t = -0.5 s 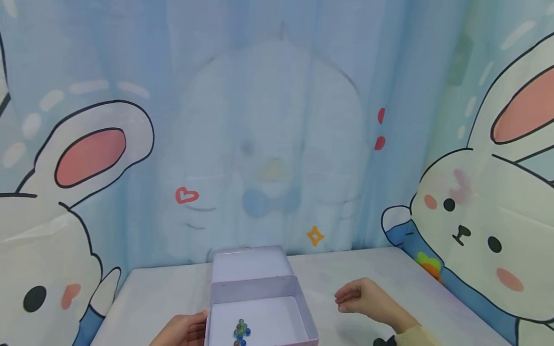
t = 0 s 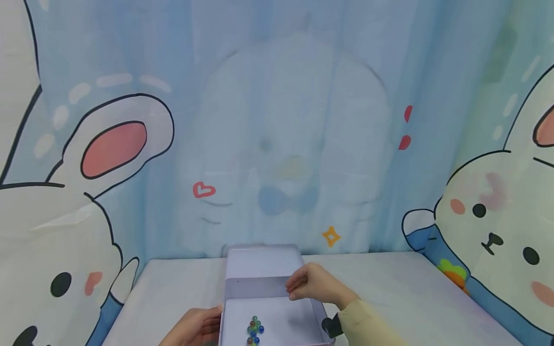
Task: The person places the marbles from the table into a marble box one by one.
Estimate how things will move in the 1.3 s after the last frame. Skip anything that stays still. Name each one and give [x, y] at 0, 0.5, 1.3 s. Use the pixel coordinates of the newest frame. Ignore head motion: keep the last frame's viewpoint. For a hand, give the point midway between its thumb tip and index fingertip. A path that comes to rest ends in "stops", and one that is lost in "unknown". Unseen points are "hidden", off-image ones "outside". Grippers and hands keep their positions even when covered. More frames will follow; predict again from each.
right hand: [303, 290] [284, 304] [279, 311]

